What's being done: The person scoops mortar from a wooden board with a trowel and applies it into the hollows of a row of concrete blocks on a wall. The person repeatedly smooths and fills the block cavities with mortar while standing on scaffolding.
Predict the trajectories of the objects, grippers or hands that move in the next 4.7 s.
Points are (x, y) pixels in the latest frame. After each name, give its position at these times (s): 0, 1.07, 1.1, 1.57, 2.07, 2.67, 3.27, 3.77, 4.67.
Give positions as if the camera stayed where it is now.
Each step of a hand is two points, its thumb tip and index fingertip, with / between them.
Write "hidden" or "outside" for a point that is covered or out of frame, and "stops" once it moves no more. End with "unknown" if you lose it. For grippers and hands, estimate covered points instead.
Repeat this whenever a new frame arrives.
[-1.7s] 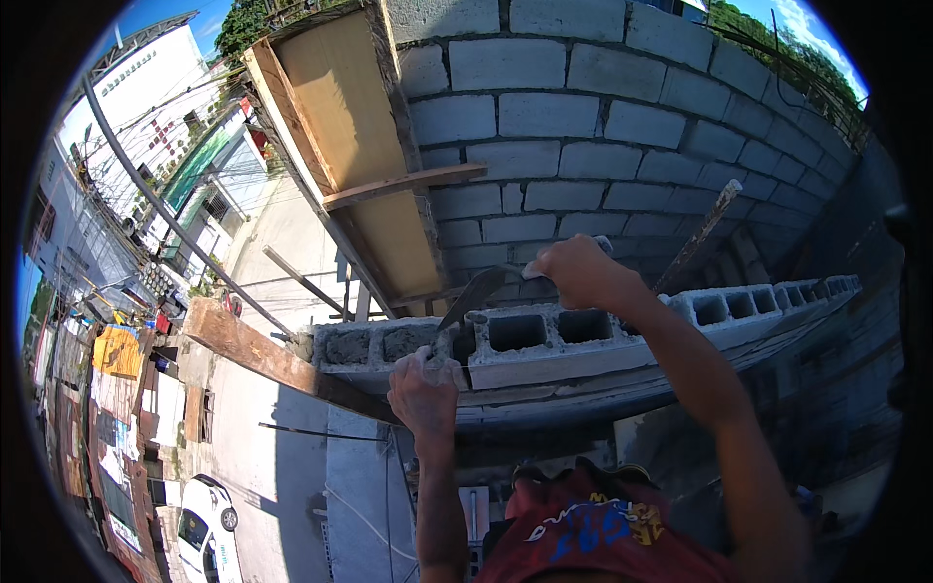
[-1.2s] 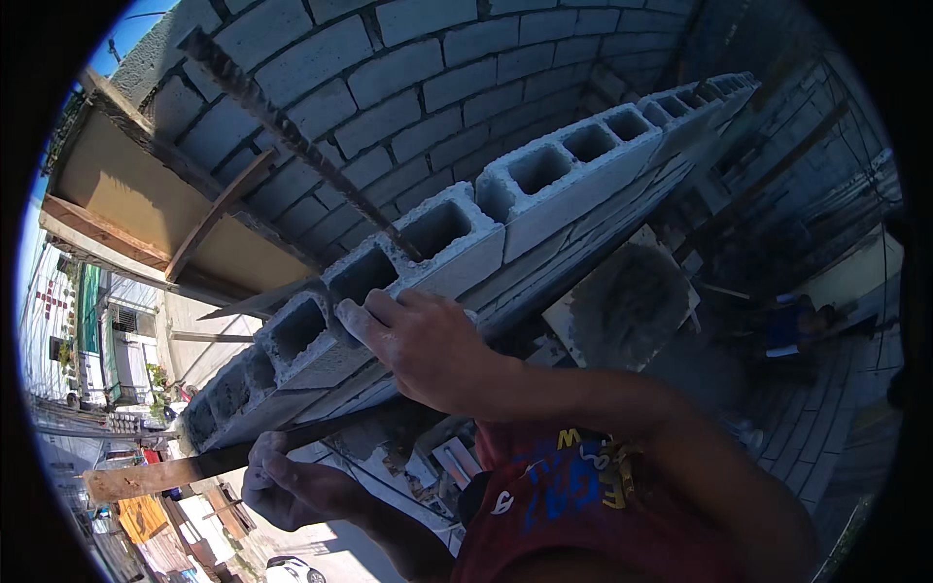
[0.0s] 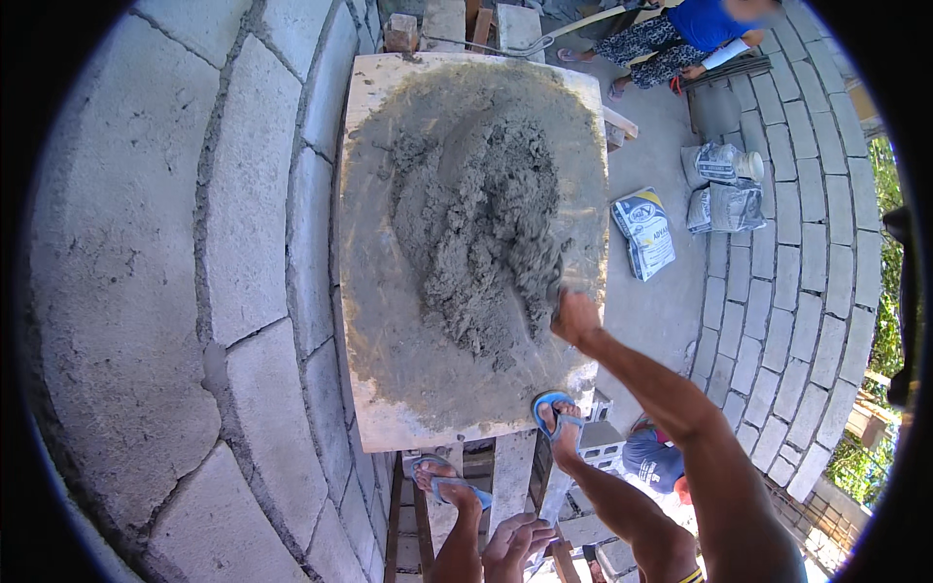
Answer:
metal masonry trowel: (551, 277) (511, 446) (504, 445) (524, 333) (752, 526) hidden hidden hidden hidden
left hand: (522, 521)/(517, 513) (436, 505)/(441, 496) (434, 503)/(439, 495) (428, 492)/(426, 481) outside unknown
right hand: (560, 315)/(566, 294) (471, 457)/(482, 445) (468, 460)/(474, 450) (504, 403)/(512, 405) outside/(733, 502) unknown

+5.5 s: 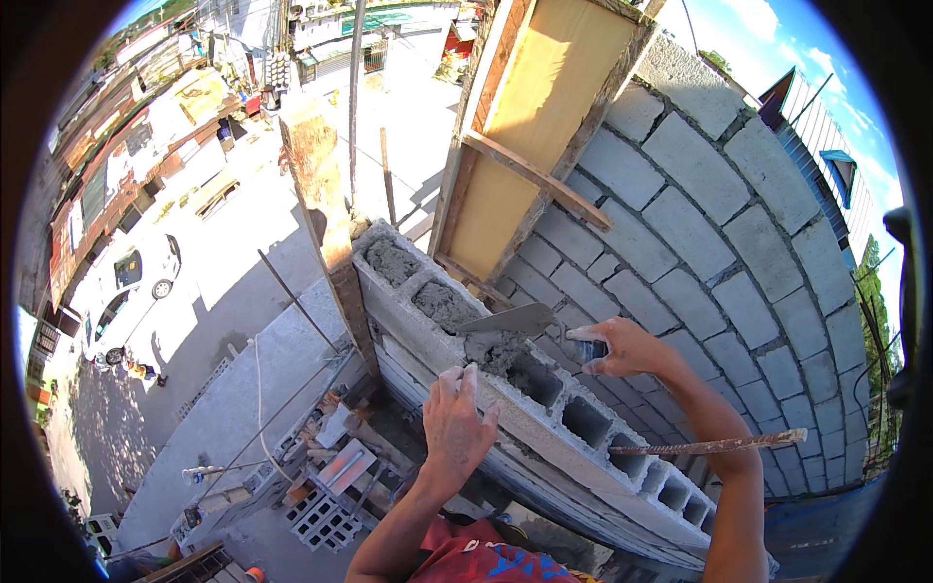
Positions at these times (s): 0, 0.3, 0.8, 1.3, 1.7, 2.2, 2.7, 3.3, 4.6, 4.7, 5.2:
metal masonry trowel: (522, 321) (542, 324) (596, 358) outside outside (525, 562) (508, 568) outside (526, 572) outside (529, 568)
left hand: (496, 408)/(474, 368) (468, 388)/(448, 353) (428, 476)/(419, 469) (514, 517)/(494, 521) (492, 567)/(495, 557) (482, 576)/(482, 569) (476, 555)/(472, 547) (527, 540)/(520, 538) (499, 556)/(496, 545) stops
right hand: (588, 372)/(571, 336) (612, 367)/(593, 334) (655, 404)/(648, 372) outside outside (504, 570)/(512, 572) (488, 574)/(493, 578) outside outside outside (512, 581)/(522, 579)

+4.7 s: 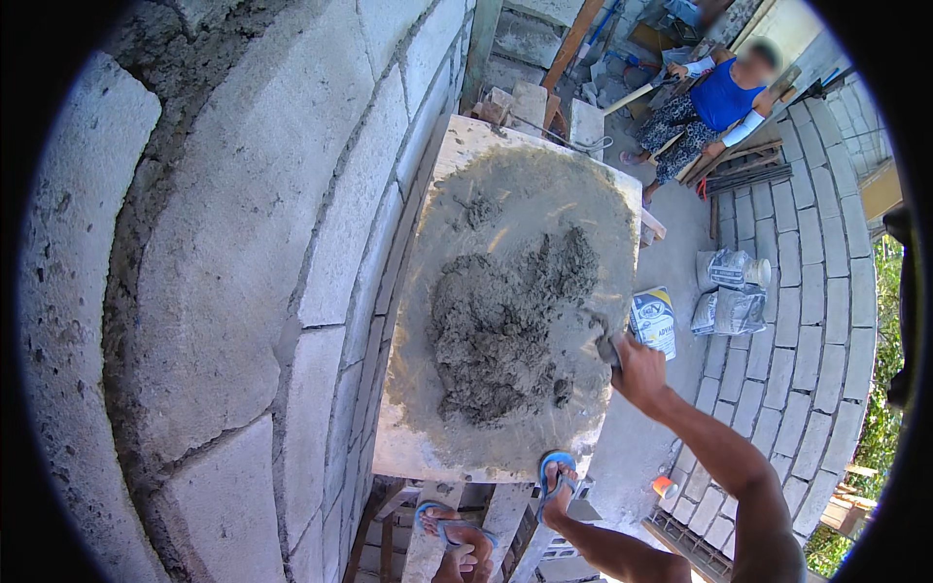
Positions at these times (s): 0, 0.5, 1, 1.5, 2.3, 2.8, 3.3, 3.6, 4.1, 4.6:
metal masonry trowel: (589, 321) (531, 331) (556, 296) (586, 291) (590, 428) (577, 466) (553, 473) (555, 399) hidden hidden
left hand: (489, 564)/(469, 550) (491, 556)/(473, 544) (484, 541)/(470, 524) (483, 542)/(465, 529) (511, 552)/(495, 541) (504, 552)/(487, 539) (512, 548)/(490, 530) (508, 540)/(485, 524) outside outside
right hand: (614, 358)/(612, 338) (572, 368)/(563, 344) (577, 338)/(573, 320) (598, 354)/(602, 338) (557, 475)/(568, 466) (548, 489)/(552, 488) (529, 504)/(532, 502) (543, 448)/(547, 439) (654, 522)/(641, 486) unknown

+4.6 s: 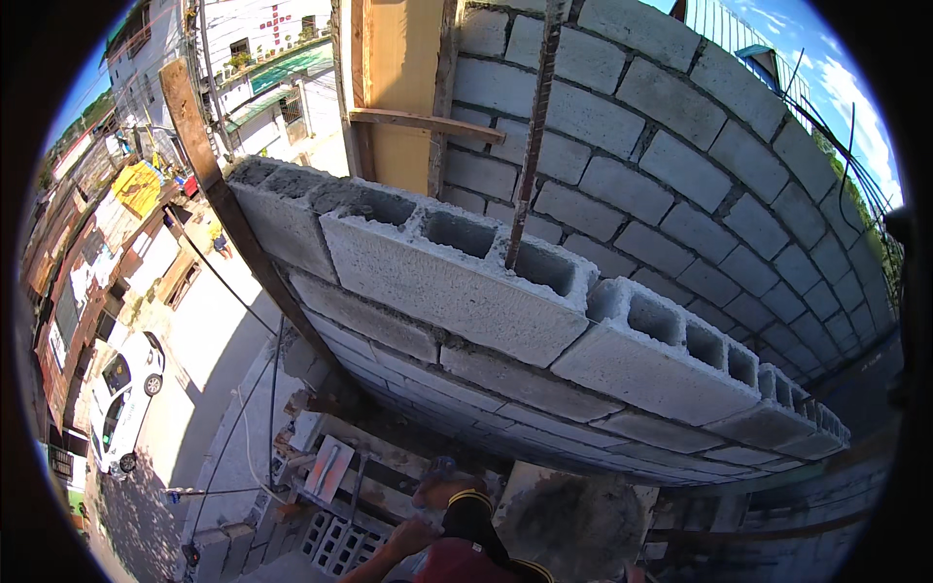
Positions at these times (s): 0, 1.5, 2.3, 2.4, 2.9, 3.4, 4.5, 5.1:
metal masonry trowel: hidden (457, 168) (487, 134) (412, 125) (372, 163) (379, 192) (463, 211) (433, 203)
left hand: (443, 536)/(433, 521) (438, 260)/(396, 238) (424, 266)/(389, 233) (405, 261)/(373, 243) (417, 263)/(377, 239) (429, 268)/(380, 237) (431, 300)/(413, 261) (511, 421)/(502, 409)
right hand: outside/(609, 571) (535, 165)/(530, 150) (565, 169)/(547, 140) (500, 156)/(485, 136) (425, 112)/(415, 112) (462, 167)/(436, 165) (561, 218)/(532, 206) (514, 195)/(497, 188)

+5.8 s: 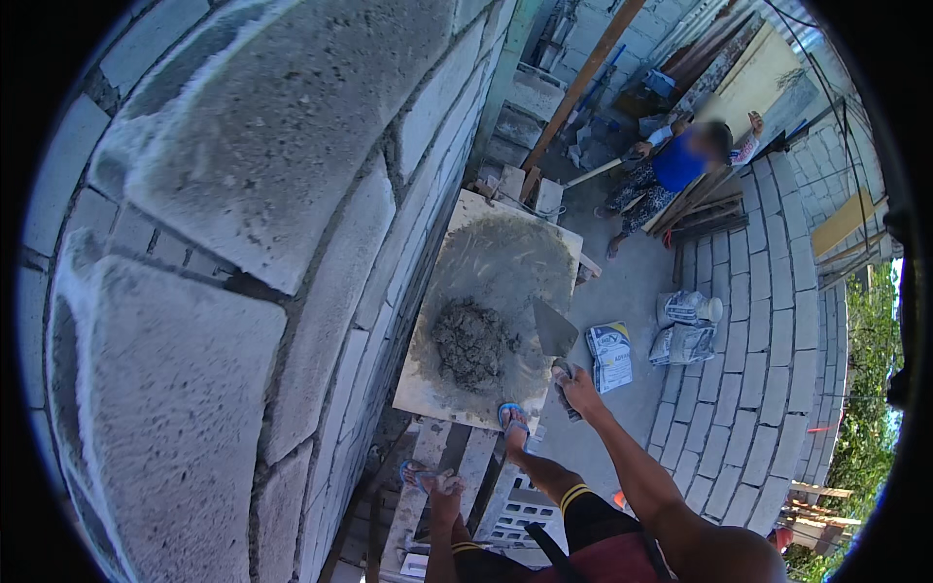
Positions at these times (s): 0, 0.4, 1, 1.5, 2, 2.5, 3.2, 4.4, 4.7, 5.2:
metal masonry trowel: (554, 334) (508, 340) (505, 326) (433, 411) hidden hidden hidden hidden hidden hidden
left hand: (462, 488)/(452, 473) (480, 494)/(476, 475) (469, 473)/(461, 469) (435, 484)/(424, 485) outside unknown
right hand: (551, 367)/(555, 374) (515, 363)/(519, 378) (518, 362)/(518, 357) (593, 414)/(583, 401) unknown

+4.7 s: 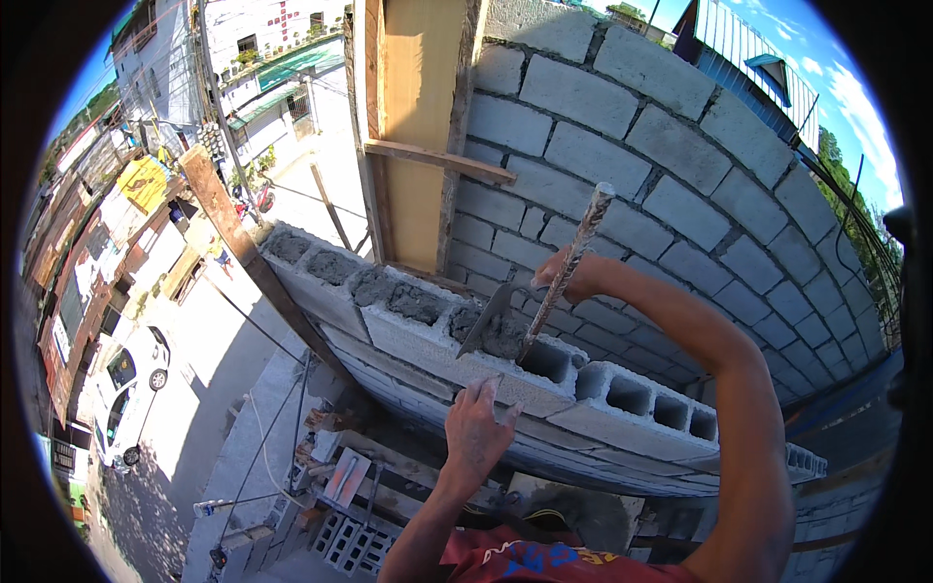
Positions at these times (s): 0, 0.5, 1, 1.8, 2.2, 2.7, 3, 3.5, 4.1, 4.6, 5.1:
metal masonry trowel: (493, 310) (581, 346) (519, 322) (681, 526) (613, 557) (512, 543) (524, 550) (531, 542) (593, 574) (651, 479) (576, 343)
left hand: (512, 408)/(492, 380) (503, 345)/(500, 327) (505, 415)/(495, 394) (479, 338)/(471, 316) (524, 535)/(520, 530) (467, 530)/(477, 518) (476, 528)/(475, 520) (480, 531)/(479, 521) (498, 526)/(495, 514) (597, 531)/(594, 488) (592, 431)/(563, 393)
right hand: (564, 291)/(547, 289) (641, 389)/(630, 368) (591, 304)/(576, 301) (644, 566)/(662, 557) (588, 559)/(586, 567) (500, 540)/(488, 542) (494, 547)/(504, 554) (507, 536)/(507, 540) outside (685, 534)/(683, 523) (645, 385)/(645, 369)

